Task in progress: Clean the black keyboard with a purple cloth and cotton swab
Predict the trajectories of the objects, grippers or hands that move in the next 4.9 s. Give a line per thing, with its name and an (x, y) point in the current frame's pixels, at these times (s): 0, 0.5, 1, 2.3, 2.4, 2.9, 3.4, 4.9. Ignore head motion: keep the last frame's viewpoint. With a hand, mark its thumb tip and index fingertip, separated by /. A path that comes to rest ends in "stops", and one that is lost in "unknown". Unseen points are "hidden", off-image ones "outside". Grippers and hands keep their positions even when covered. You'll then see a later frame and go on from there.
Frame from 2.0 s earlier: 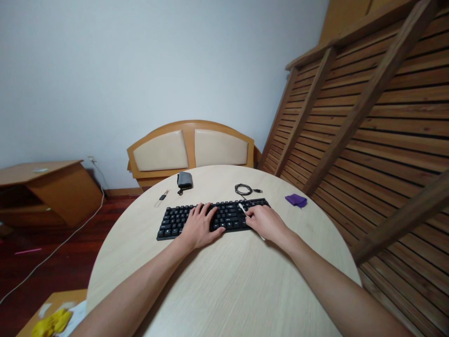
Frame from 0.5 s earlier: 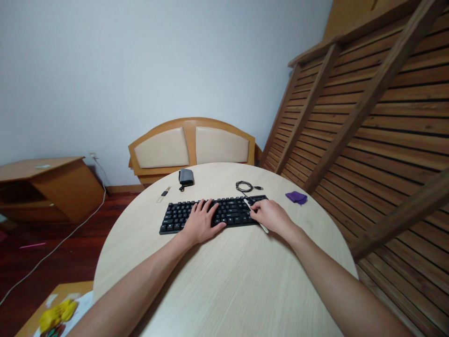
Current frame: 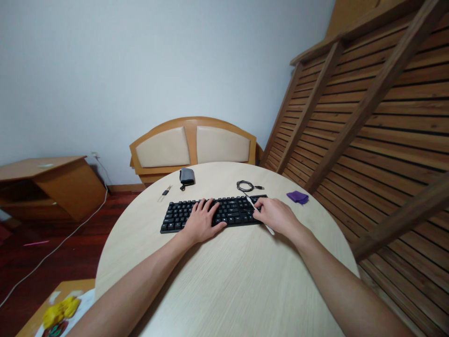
white cleaning brush: (260, 214) (252, 201) (266, 200) (256, 203) (259, 203) (270, 196) (266, 208) (269, 211)
right hand: (256, 213)/(255, 211) (257, 204)/(250, 204) (270, 200)/(264, 200) (262, 204)/(251, 203) (265, 204)/(254, 204) (277, 198)/(266, 197) (269, 211)/(263, 210) (264, 207)/(257, 203)

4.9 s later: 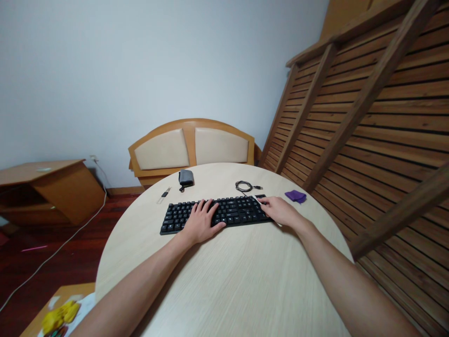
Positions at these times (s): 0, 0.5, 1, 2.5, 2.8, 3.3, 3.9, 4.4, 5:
white cleaning brush: (267, 211) (269, 214) (269, 208) (273, 207) (268, 206) (275, 211) (284, 222) (274, 216) (289, 214)
right hand: (262, 207)/(256, 203) (265, 214)/(260, 211) (265, 206)/(258, 200) (268, 205)/(264, 198) (263, 202)/(258, 197) (269, 209)/(263, 205) (277, 222)/(271, 213) (272, 220)/(267, 217) (284, 214)/(286, 216)

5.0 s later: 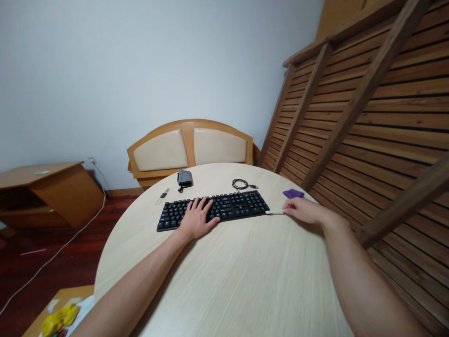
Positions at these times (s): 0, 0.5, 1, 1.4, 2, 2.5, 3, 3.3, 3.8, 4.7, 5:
white cleaning brush: (287, 213) (267, 205) (277, 200) (265, 200) (281, 196) (264, 197) (272, 195) (259, 194) (270, 194) (274, 196) (271, 203)
right hand: (283, 213)/(284, 215) (267, 205)/(264, 207) (276, 199)/(273, 201) (266, 200)/(262, 201) (280, 196)/(277, 197) (264, 198)/(260, 198) (274, 195)/(269, 195) (261, 195)/(257, 195) (273, 194)/(269, 194) (271, 196)/(267, 196) (274, 200)/(270, 203)

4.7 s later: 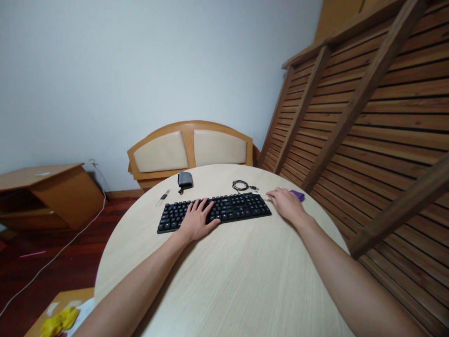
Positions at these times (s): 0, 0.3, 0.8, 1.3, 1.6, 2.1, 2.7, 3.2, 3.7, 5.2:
white cleaning brush: (274, 197) (271, 204) (264, 202) (263, 204) (266, 208) (263, 211) (262, 215) (257, 217) (259, 220) (259, 209)
right hand: (271, 197)/(267, 196) (274, 201)/(270, 204) (260, 199)/(256, 198) (265, 204)/(261, 205) (268, 209)/(266, 210) (266, 213)/(261, 213) (265, 217)/(261, 218) (259, 217)/(256, 218) (260, 221)/(258, 223) (260, 210)/(256, 212)

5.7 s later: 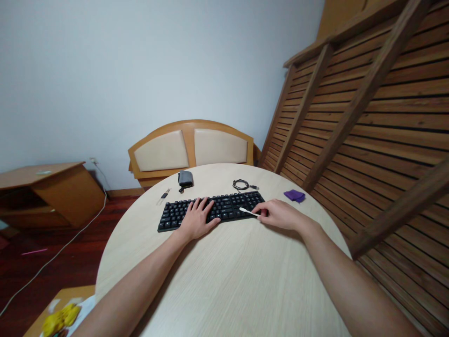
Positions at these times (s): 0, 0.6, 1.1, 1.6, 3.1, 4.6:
white cleaning brush: (261, 217) (266, 223) (265, 221) (266, 225) (259, 231) (258, 232)
right hand: (261, 218)/(253, 216) (265, 224)/(258, 224) (263, 222)/(259, 224) (264, 225)/(249, 212) (251, 223)/(243, 215) (250, 224)/(238, 217)

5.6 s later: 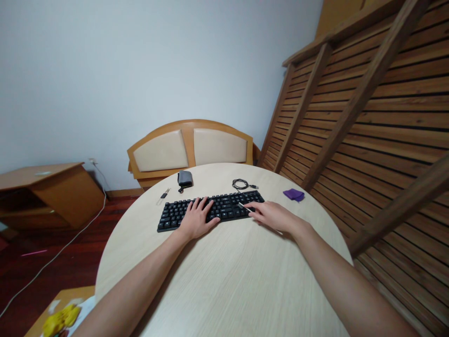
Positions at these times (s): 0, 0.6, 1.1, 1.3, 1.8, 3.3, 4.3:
black keyboard: (213, 210) (213, 209) (215, 214) (220, 218) (223, 220) hidden (225, 219)
white cleaning brush: (259, 218) (256, 210) (256, 202) (260, 205) (262, 213) (262, 205) (266, 199)
left hand: (219, 218)/(213, 201) (218, 218)/(213, 201) (221, 224)/(217, 205) (226, 231)/(223, 209) (229, 234)/(226, 209) unknown
right hand: (251, 214)/(244, 208) (253, 210)/(246, 209) (256, 204)/(249, 203) (256, 204)/(248, 203) (259, 212)/(255, 214) (262, 207)/(255, 206) (268, 200)/(260, 200)

